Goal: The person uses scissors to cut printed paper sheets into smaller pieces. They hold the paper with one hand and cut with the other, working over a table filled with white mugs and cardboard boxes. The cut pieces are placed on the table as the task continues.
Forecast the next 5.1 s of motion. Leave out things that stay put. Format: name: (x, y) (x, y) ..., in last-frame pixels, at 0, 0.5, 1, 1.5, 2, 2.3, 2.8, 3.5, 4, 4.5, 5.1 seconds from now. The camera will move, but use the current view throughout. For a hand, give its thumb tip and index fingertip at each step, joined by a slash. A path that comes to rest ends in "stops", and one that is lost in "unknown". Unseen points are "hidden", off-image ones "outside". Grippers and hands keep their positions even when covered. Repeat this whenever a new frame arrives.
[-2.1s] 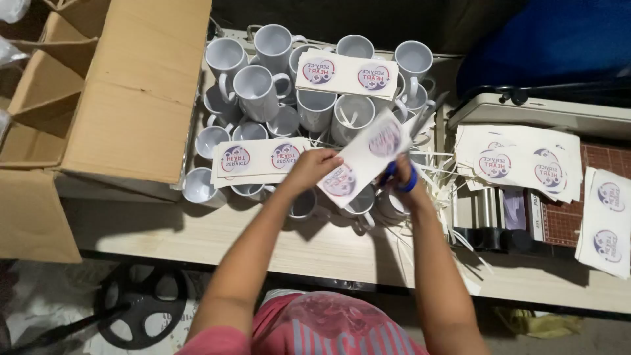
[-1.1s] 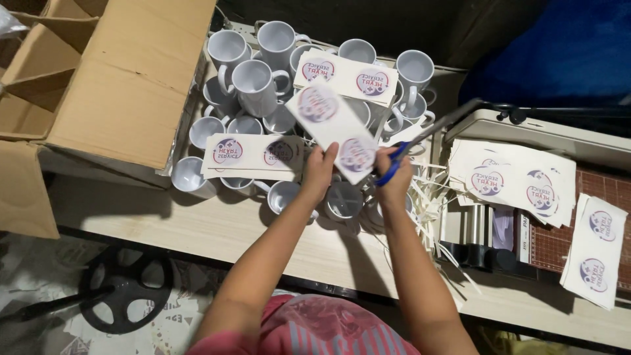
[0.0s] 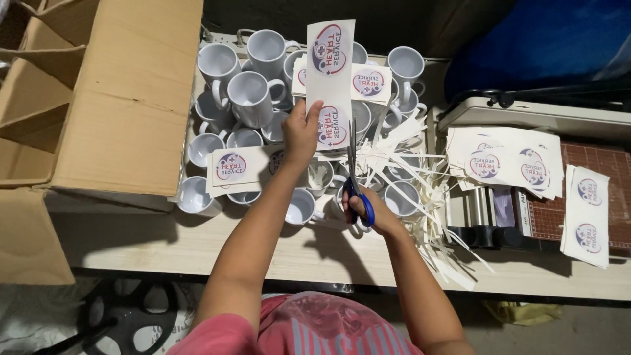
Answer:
blue-handled scissors: (353, 177) (348, 179) (354, 173) (363, 177) (363, 179) (370, 174) (373, 168) (373, 147) (398, 138) (424, 44) (402, 45)
paper strip with two heart logos: (329, 86) (328, 88) (340, 98) (347, 111) (350, 119) (354, 125) (356, 132) (345, 131) (336, 117) (350, 68) (346, 76)
left hand: (320, 103)/(316, 114) (317, 104)/(313, 116) (327, 113)/(320, 127) (332, 122)/(331, 130) (335, 129)/(332, 141) (339, 136)/(338, 147) (340, 144)/(342, 149) (332, 140)/(337, 144) (337, 133)/(333, 126) (308, 75)/(298, 63) (316, 82)/(303, 61)
right hand: (354, 200)/(346, 203) (342, 198)/(343, 206) (342, 181)/(346, 191) (346, 174)/(347, 181) (349, 171)/(345, 177) (353, 164)/(348, 163) (358, 160)/(353, 154) (369, 160)/(346, 169) (364, 150)/(367, 149) (393, 70)/(400, 57) (388, 71)/(405, 70)

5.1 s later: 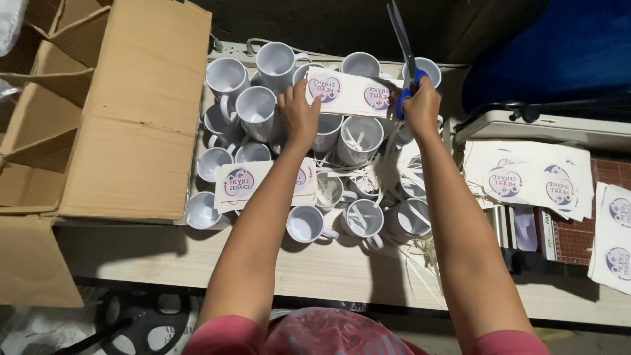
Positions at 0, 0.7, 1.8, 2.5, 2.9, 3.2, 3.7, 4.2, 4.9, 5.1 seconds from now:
blue-handled scissors: (409, 64) (421, 160) (347, 191) (317, 167) (320, 172) (316, 173) (323, 171) (314, 170) (418, 163) (429, 159)
paper strip with two heart logos: (261, 180) (261, 180) (261, 180) (261, 180) (261, 180) (261, 180) (263, 177) (264, 178) (339, 153) (349, 141)
left hand: (319, 101)/(306, 80) (347, 133)/(347, 129) (260, 193)/(247, 178) (290, 197)/(273, 172) (290, 198)/(274, 170) (290, 197)/(275, 171) (285, 190)/(276, 172) (283, 194)/(288, 183) (279, 176)/(272, 162) (331, 191)/(325, 172)
right hand: (394, 91)/(413, 89) (399, 166)/(406, 167) (338, 202)/(341, 200) (303, 183)/(307, 173) (302, 181)/(305, 173) (293, 183)/(302, 175) (299, 181)/(307, 177) (297, 186)/(306, 183) (379, 171)/(390, 171) (390, 162)/(400, 164)

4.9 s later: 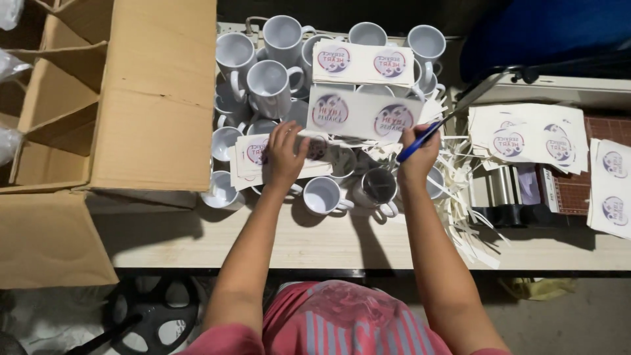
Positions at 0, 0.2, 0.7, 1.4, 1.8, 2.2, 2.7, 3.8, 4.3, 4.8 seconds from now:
blue-handled scissors: (446, 118) (456, 114) (456, 106) (405, 138) (406, 139) (403, 141) (408, 135) (430, 122) (390, 152) (390, 148)
paper strip with two heart logos: (363, 116) (372, 104) (364, 97) (352, 83) (353, 84) (354, 88) (358, 98) (380, 97) (381, 46) (384, 49)
left hand: (307, 140)/(299, 127) (362, 150)/(353, 133) (368, 107)/(372, 125) (358, 90)/(364, 109) (359, 90)/(365, 106) (358, 94)/(362, 121) (362, 105)/(363, 136) (371, 103)/(373, 106) (368, 67)/(367, 71) (370, 71)/(364, 80)
right hand: (407, 130)/(418, 129) (417, 120)/(426, 121) (421, 116)/(430, 112) (406, 165)/(385, 154) (407, 164)/(386, 152) (391, 160)/(389, 167) (402, 157)/(391, 161) (398, 140)/(404, 137) (393, 176)/(375, 173) (392, 170)/(376, 170)

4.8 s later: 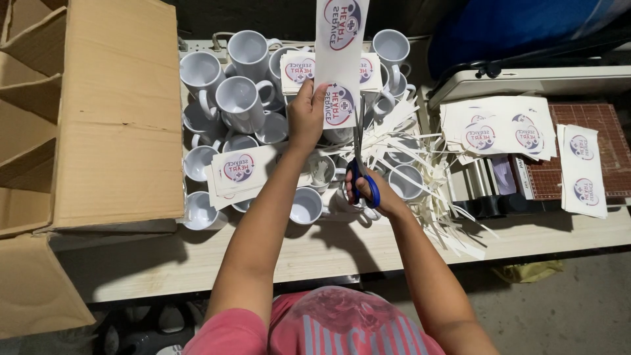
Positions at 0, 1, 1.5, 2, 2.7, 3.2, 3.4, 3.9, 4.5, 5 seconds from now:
blue-handled scissors: (358, 158) (362, 158) (372, 165) (379, 159) (378, 159) (380, 148) (405, 122) (426, 121) (386, 146) (364, 165)
paper strip with two heart logos: (340, 61) (347, 81) (355, 93) (362, 105) (361, 123) (357, 131) (350, 149) (344, 133) (310, 124) (307, 121)
left hand: (326, 85)/(322, 94) (333, 104)/(333, 113) (340, 116)/(341, 118) (345, 126)/(348, 127) (345, 140)/(346, 146) (338, 144)/(343, 148) (330, 158)/(333, 158) (274, 130)/(310, 134) (324, 135)/(336, 132) (320, 131)/(333, 127)
right hand: (361, 180)/(348, 181) (351, 170)/(353, 178) (357, 161)/(354, 164) (359, 151)/(355, 154) (363, 152)/(357, 144) (363, 150)/(357, 161) (388, 136)/(383, 140) (392, 139)/(395, 137) (371, 163)/(368, 160) (367, 192)/(354, 186)

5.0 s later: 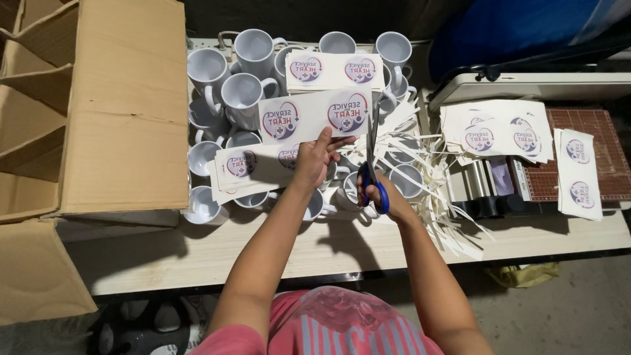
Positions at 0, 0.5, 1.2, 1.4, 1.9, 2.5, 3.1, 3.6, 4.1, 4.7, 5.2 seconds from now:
blue-handled scissors: (370, 164) (369, 163) (374, 152) (376, 150) (378, 147) (380, 144) (395, 134) (359, 157) (348, 170) (347, 171) (354, 165)
paper strip with two heart logos: (314, 118) (316, 117) (322, 119) (323, 118) (326, 116) (332, 115) (348, 142) (313, 90) (308, 73) (312, 80) (327, 91)
left hand: (327, 128)/(340, 125) (327, 128)/(343, 128) (333, 131)/(346, 133) (333, 129)/(346, 131) (337, 127)/(349, 128) (342, 124)/(353, 125) (350, 158)/(353, 156) (308, 99)/(306, 102) (304, 84)/(301, 85) (308, 89)/(305, 93) (320, 101)/(313, 115)
right hand: (372, 190)/(359, 184) (359, 183)/(361, 191) (366, 170)/(365, 177) (367, 170)/(365, 176) (378, 168)/(367, 170) (371, 161)/(372, 170) (378, 153)/(379, 153) (362, 187)/(349, 180) (358, 201)/(343, 199) (344, 195)/(346, 201) (356, 185)/(347, 187)

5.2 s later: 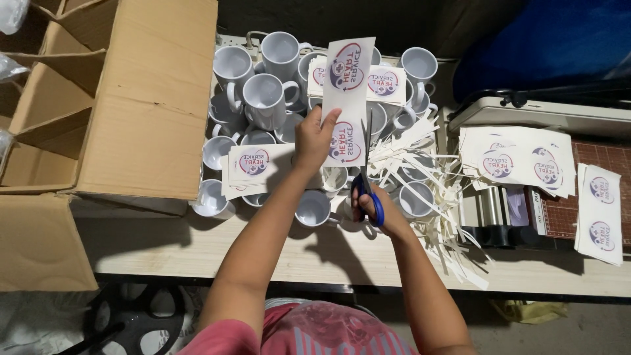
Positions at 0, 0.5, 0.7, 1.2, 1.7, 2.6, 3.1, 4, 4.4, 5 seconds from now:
blue-handled scissors: (365, 178) (369, 186) (377, 190) (387, 191) (390, 189) (386, 189) (404, 160) (421, 148) (425, 148) (429, 148)
paper strip with two heart logos: (346, 103) (355, 117) (360, 122) (370, 135) (374, 149) (368, 157) (338, 118) (358, 77) (358, 81) (368, 79)
left hand: (338, 111)/(329, 124) (348, 123)/(345, 131) (353, 127)/(354, 130) (364, 140)/(365, 141) (367, 152)/(368, 153) (363, 160)/(365, 161) (325, 124)/(335, 123) (369, 90)/(371, 93) (348, 105)/(326, 55) (371, 119)/(382, 61)
right hand: (365, 198)/(355, 199) (357, 188)/(357, 195) (361, 188)/(362, 193) (368, 184)/(366, 188) (376, 178)/(370, 171) (371, 181)/(366, 175) (383, 168)/(391, 174) (397, 154)/(404, 159) (400, 157)/(404, 163) (404, 156)/(408, 162)

